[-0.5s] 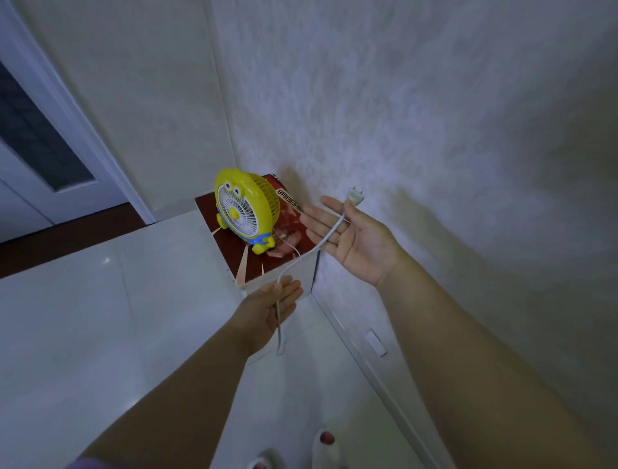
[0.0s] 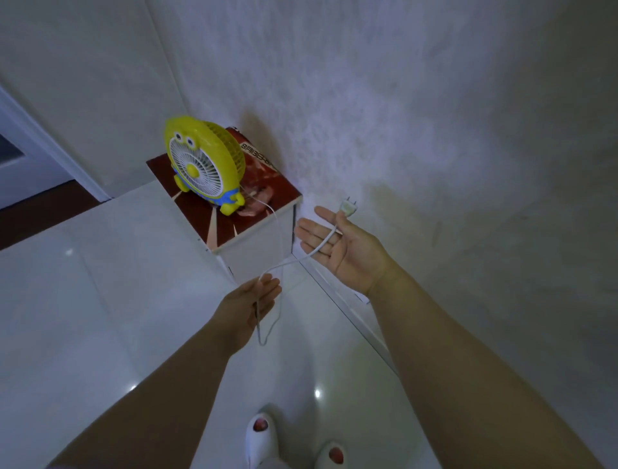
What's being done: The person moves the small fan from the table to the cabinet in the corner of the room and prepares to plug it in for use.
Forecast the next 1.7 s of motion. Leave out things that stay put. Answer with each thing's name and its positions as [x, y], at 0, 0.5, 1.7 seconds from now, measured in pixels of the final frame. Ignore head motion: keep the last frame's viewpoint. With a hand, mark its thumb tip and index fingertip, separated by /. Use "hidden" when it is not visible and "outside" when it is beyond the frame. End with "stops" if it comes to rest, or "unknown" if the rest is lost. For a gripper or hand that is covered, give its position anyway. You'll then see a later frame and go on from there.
white fan power cord with plug: [293, 261] [312, 303] [305, 336]
left hand: [262, 282]/[272, 276] [296, 317]/[299, 312] [294, 336]/[294, 329]
right hand: [335, 213]/[312, 211] [345, 276]/[333, 274] [325, 331]/[326, 331]

